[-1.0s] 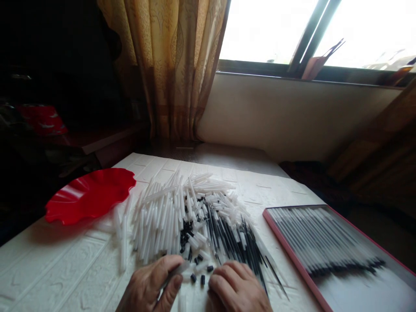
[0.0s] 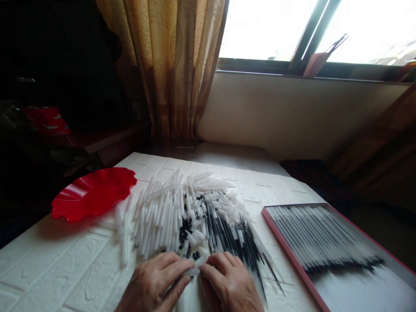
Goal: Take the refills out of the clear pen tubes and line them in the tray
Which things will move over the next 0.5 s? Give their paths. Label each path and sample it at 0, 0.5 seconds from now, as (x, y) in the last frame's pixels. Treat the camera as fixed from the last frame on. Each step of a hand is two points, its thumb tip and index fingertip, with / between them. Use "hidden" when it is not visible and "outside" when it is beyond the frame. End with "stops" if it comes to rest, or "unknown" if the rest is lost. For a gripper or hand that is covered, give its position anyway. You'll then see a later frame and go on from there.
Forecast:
right hand: (208, 269)/(201, 270) (212, 273)/(208, 275)

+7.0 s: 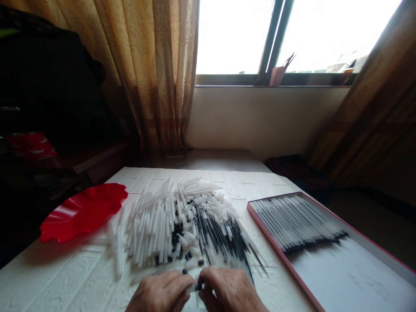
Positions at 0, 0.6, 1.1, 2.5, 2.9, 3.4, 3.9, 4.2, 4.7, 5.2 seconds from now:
clear pen with black refill: (191, 288) (189, 286) (190, 282) (193, 289) (189, 276) (170, 266) (169, 255) (169, 269) (180, 285) (184, 284)
left hand: (186, 294)/(193, 285) (188, 292)/(197, 281) (189, 285)/(196, 276) (191, 293)/(199, 285) (178, 284)/(184, 262) (161, 255)/(171, 255) (166, 259)/(174, 266) (176, 273)/(184, 270) (187, 291)/(197, 290) (188, 293)/(200, 284)
right hand: (202, 285)/(203, 289) (202, 283)/(202, 289) (201, 282)/(200, 277) (199, 281)/(210, 304) (208, 271)/(214, 295) (200, 284)/(202, 303) (174, 302)/(183, 308) (197, 288)/(193, 281) (208, 264)/(211, 262) (201, 274)/(203, 272)

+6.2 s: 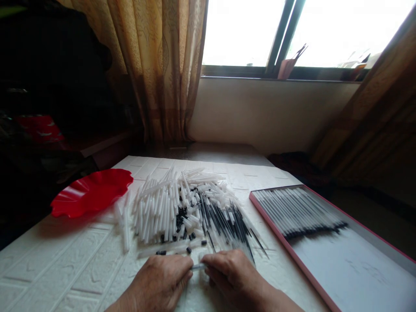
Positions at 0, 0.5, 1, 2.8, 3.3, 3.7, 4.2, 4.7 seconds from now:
clear pen with black refill: (196, 267) (196, 267) (198, 265) (334, 206) (328, 207) (326, 207) (323, 208) (331, 210)
right hand: (208, 271)/(202, 277) (207, 268)/(206, 280) (208, 267)/(204, 278) (321, 200)/(322, 198) (316, 201)/(317, 198) (312, 199)/(314, 198) (320, 209)/(339, 230) (314, 205)/(328, 220)

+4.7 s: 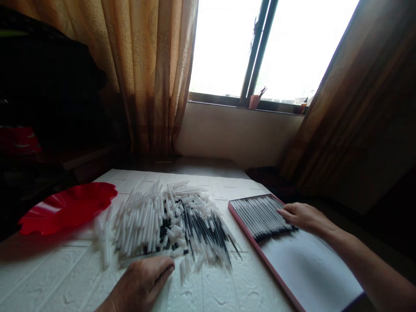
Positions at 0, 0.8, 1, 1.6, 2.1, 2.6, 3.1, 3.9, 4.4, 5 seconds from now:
clear pen tube: hidden hidden hidden (152, 258) (138, 244) (158, 245) (155, 260) (153, 238) (156, 238) (166, 254)
thin black pen refill: hidden hidden hidden hidden hidden hidden (194, 231) (199, 221) (199, 227) (171, 253)
left hand: (171, 268)/(172, 280) (133, 228)/(138, 222) (140, 236)/(147, 229) (149, 261)/(156, 260) (146, 240)/(148, 233) (155, 244)/(160, 232) (160, 243)/(160, 230) (154, 245)/(154, 237) (152, 246)/(152, 237) (164, 255)/(167, 249)
right hand: (276, 210)/(287, 223) (169, 250)/(165, 235) (179, 249)/(171, 236) (205, 231)/(199, 229) (206, 229)/(200, 230) (191, 241)/(191, 235) (193, 235)/(195, 241) (224, 218)/(221, 223) (226, 225)/(224, 231) (191, 249)/(180, 240)

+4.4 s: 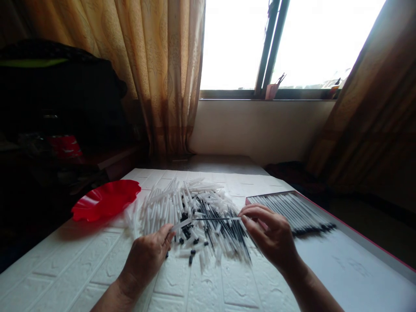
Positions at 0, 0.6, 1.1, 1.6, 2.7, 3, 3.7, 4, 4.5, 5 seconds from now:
clear pen tube: (177, 227) (187, 242) (175, 229) (187, 237) (191, 241) (192, 240) (193, 242) (194, 243) (195, 245) (193, 242)
thin black pen refill: (216, 218) (191, 241) (175, 229) (187, 237) (191, 241) (192, 240) (193, 242) (194, 243) (195, 245) (193, 242)
small black pen end cap: (193, 252) (193, 252) (192, 252) (212, 225) (210, 228) (210, 228) (210, 234) stops
left hand: (174, 234)/(173, 227) (184, 242)/(187, 238) (178, 234)/(183, 228) (181, 243)/(188, 243) (185, 247)/(191, 247) (185, 247)/(191, 248) (186, 250)/(193, 247) (186, 250)/(193, 246) (187, 252)/(194, 248) (185, 248)/(192, 243)
right hand: (243, 217)/(241, 223) (209, 239)/(199, 230) (193, 253)/(192, 258) (215, 225)/(210, 224) (213, 228)/(208, 229) (213, 230)/(208, 230) (211, 235)/(208, 237) (212, 236)/(210, 239) (212, 231)/(220, 248) (213, 234)/(210, 236)

